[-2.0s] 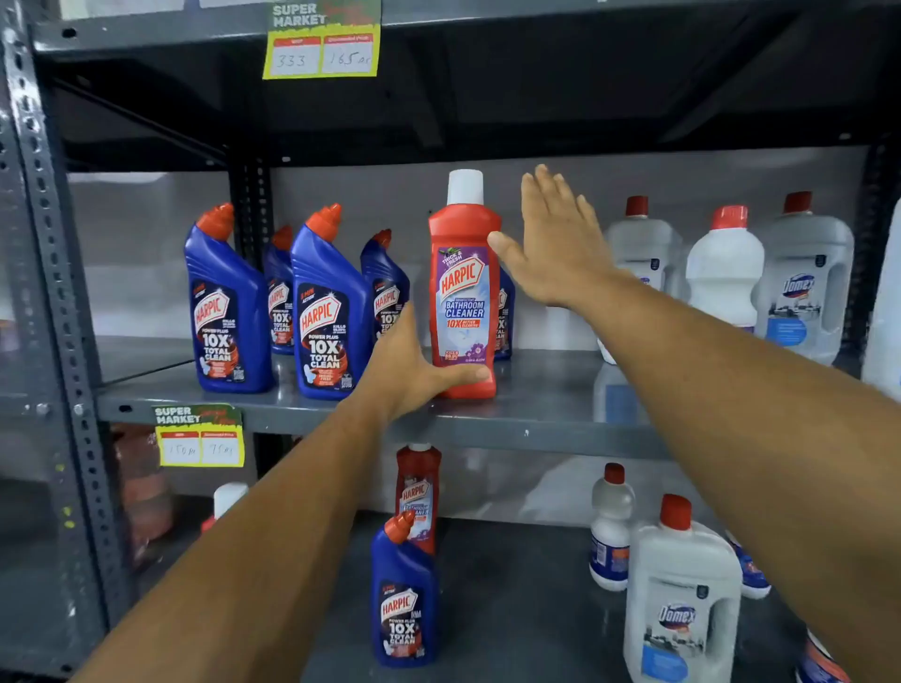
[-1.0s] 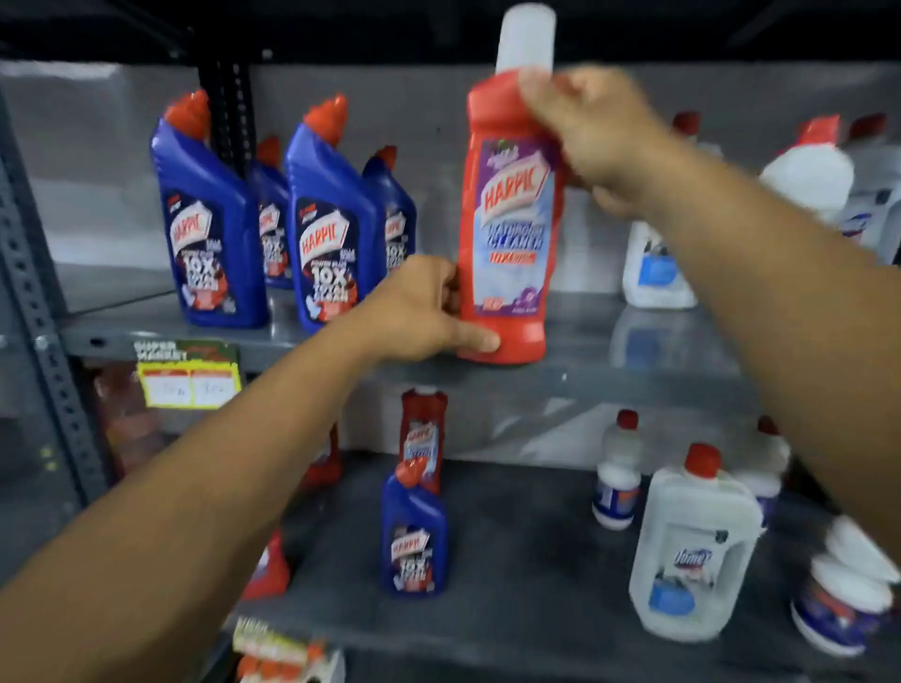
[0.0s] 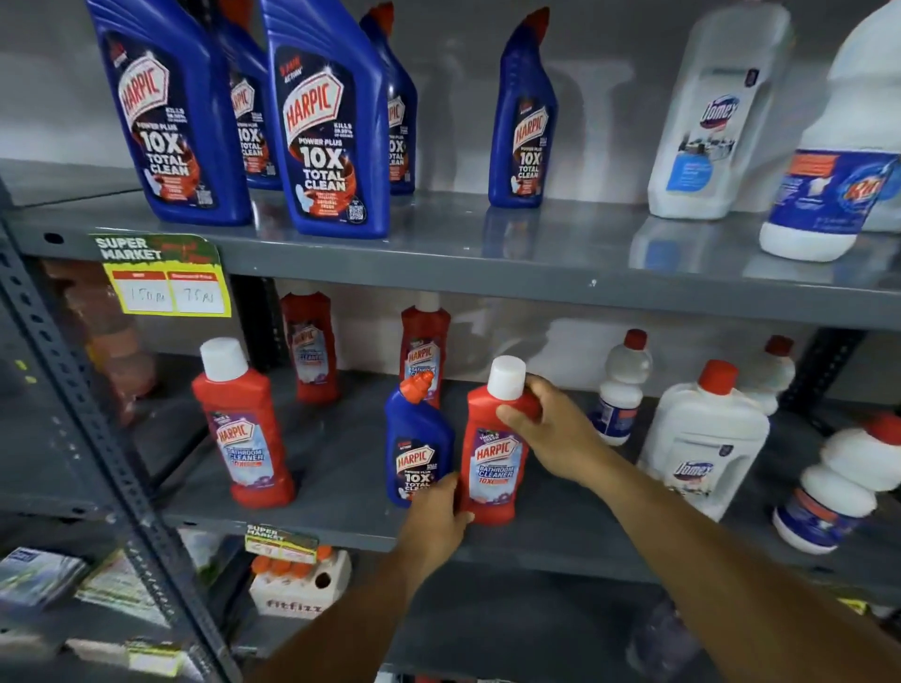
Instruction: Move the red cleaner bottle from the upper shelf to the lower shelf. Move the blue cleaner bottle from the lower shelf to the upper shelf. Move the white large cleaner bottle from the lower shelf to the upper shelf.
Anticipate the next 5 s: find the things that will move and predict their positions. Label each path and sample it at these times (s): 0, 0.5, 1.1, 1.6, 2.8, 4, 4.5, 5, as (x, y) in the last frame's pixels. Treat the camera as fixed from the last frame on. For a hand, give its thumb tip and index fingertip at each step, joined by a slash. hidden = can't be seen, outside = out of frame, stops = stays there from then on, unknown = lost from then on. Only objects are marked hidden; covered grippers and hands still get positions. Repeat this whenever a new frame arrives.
red Harpic bathroom cleaner bottle: (496, 448) (490, 449) (490, 449) (490, 449) (422, 438) (444, 454) stops
blue Harpic toilet cleaner bottle: (418, 445) (409, 449) (410, 399) (534, 99) (522, 118) stops
large white Domex cleaner bottle: (701, 445) (701, 445) (701, 445) (701, 445) (701, 445) (696, 461) (727, 493) outside
left hand: (473, 520)/(470, 486) (396, 510)/(392, 462) (382, 480)/(391, 433) (491, 235)/(498, 180) (409, 495)/(421, 457) (646, 508)/(639, 463) (676, 542)/(669, 503) (824, 274)/(852, 210)
right hand: (493, 413)/(504, 380) (391, 412)/(428, 360) (409, 321)/(432, 266) outside (421, 488)/(429, 456) (711, 408)/(721, 381) (756, 440)/(752, 403) outside

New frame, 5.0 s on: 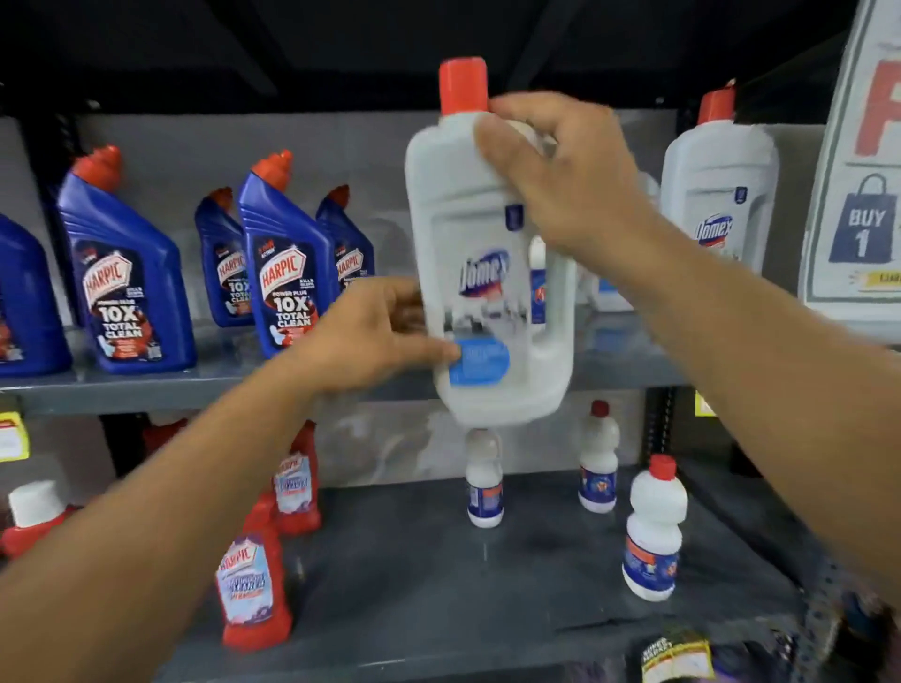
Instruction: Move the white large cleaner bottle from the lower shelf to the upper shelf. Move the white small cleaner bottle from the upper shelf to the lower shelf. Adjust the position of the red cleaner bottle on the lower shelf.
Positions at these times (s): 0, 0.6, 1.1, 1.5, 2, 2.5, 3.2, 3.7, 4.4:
large white Domex cleaner bottle: (489, 260) (430, 240) (429, 237) (429, 237) (429, 237) (429, 237) (429, 237) (434, 238) (505, 233)
small white Rin bottle with red cap: (538, 282) (538, 282) (536, 253) (549, 246) (511, 494) (507, 540) stops
left hand: (454, 360)/(464, 316) (405, 293)/(411, 264) (525, 366)/(502, 316) (576, 370)/(547, 321) (524, 599)/(503, 530) (515, 614)/(495, 557) (456, 378)/(419, 302) (418, 267)/(416, 259) (483, 307)/(476, 257)
right hand: (479, 116)/(464, 117) (421, 131)/(426, 134) (517, 162)/(523, 147) (533, 128)/(533, 120) (483, 440)/(491, 416) (489, 486)/(495, 472) (497, 259)/(500, 248) (473, 214)/(486, 175) (540, 214)/(557, 172)

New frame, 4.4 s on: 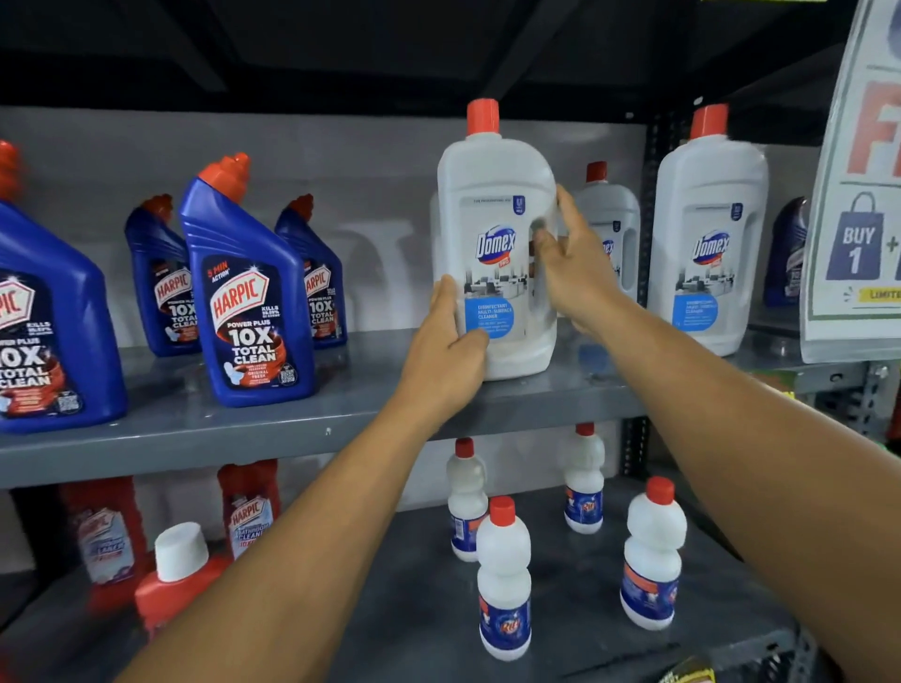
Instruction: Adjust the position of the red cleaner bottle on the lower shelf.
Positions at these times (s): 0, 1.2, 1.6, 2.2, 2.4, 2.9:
red Harpic bathroom cleaner bottle: (177, 586) (177, 586) (177, 586) (79, 675) (91, 676) outside
left hand: (479, 334)/(467, 277) (467, 661)/(450, 590) outside (224, 677)/(213, 629) (214, 674)/(230, 631) outside/(185, 642)
right hand: (535, 229)/(550, 185) (519, 615)/(524, 554) (282, 673)/(283, 591) (205, 663)/(239, 601) (221, 666)/(264, 599) (172, 681)/(226, 612)

